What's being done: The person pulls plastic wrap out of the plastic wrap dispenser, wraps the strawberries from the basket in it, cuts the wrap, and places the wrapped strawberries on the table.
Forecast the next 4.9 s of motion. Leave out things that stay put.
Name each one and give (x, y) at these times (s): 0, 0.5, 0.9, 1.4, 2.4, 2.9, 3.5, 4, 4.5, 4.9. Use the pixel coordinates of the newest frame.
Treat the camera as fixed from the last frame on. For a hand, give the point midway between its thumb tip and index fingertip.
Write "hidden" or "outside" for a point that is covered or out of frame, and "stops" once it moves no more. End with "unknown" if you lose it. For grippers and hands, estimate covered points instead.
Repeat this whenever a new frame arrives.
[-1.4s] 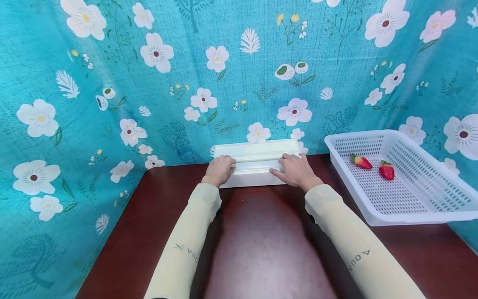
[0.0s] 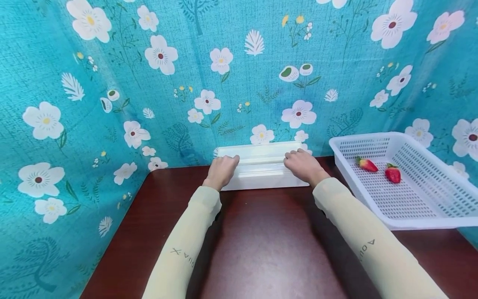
left hand: (237, 165) (238, 165) (238, 167) (238, 168) (232, 168) (230, 168) (227, 172) (223, 176) (225, 177) (221, 181)
right hand: (295, 166) (296, 161) (298, 163) (304, 167) (309, 166) (311, 164) (314, 166) (317, 168) (318, 171) (322, 173)

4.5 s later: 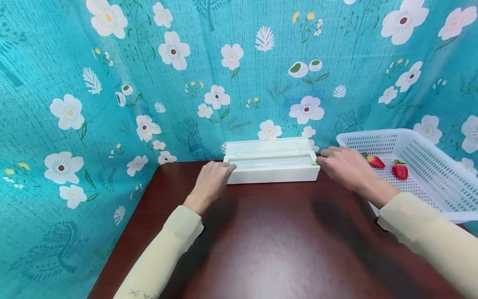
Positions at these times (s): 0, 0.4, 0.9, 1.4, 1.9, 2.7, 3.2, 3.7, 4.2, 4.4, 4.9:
clear plastic wrap sheet: (273, 164) (274, 165) (274, 167) (274, 172) (278, 181) (277, 204) (277, 213) stops
left hand: (234, 171) (231, 174) (232, 175) (231, 184) (230, 200) (231, 237) (235, 253) (240, 262) (243, 264) (242, 260) (242, 266)
right hand: (326, 165) (330, 167) (331, 174) (341, 181) (352, 201) (344, 249) (340, 258) (341, 262) (332, 265) (333, 264) (339, 270)

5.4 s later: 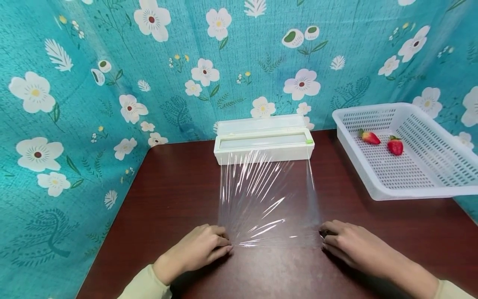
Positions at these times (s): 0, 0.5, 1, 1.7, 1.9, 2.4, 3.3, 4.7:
left hand: (234, 251) (232, 247) (233, 239) (238, 230) (237, 230) (239, 224) (253, 204) (252, 187)
right hand: (328, 248) (323, 241) (327, 236) (314, 231) (317, 233) (318, 227) (291, 206) (287, 189)

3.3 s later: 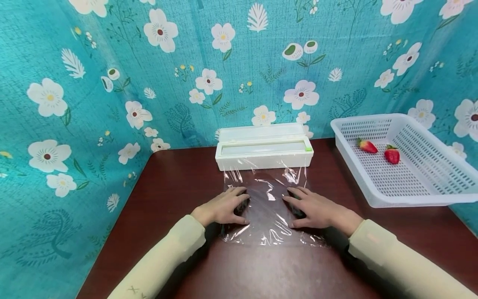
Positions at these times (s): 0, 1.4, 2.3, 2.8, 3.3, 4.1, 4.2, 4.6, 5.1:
left hand: (253, 209) (253, 193) (249, 209) (244, 216) (244, 217) (242, 219) (242, 219) (242, 218) (246, 215)
right hand: (291, 211) (287, 194) (302, 208) (303, 216) (302, 213) (306, 217) (307, 216) (305, 216) (314, 164)

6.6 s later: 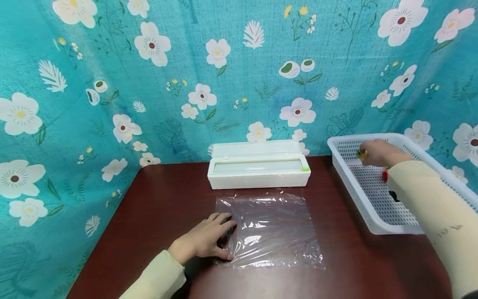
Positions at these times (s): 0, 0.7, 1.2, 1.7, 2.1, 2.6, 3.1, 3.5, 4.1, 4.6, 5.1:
red strawberry with yellow top: (366, 155) (326, 166) (283, 216) (276, 224) (269, 220) (268, 225) stops
left hand: (238, 239) (238, 219) (271, 220) (277, 228) (268, 224) (268, 230) (266, 233) (266, 234) (265, 231) (250, 231) (220, 260)
right hand: (367, 160) (324, 170) (284, 220) (276, 229) (277, 225) (277, 231) (276, 233) (276, 234) (275, 230) (291, 235) (323, 263)

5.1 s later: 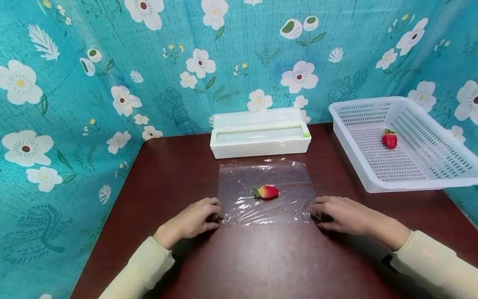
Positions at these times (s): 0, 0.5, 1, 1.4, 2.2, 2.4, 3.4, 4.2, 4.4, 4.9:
clear plastic wrap sheet: (267, 192) (266, 188) (267, 186) (266, 186) (266, 186) (266, 185) (265, 183) stops
left hand: (226, 223) (224, 217) (223, 214) (223, 207) (226, 209) (226, 207) (225, 194) (227, 190) (227, 190) (226, 196)
right hand: (321, 223) (321, 216) (321, 209) (321, 203) (320, 201) (320, 200) (315, 183) (312, 184) (312, 186) (314, 191)

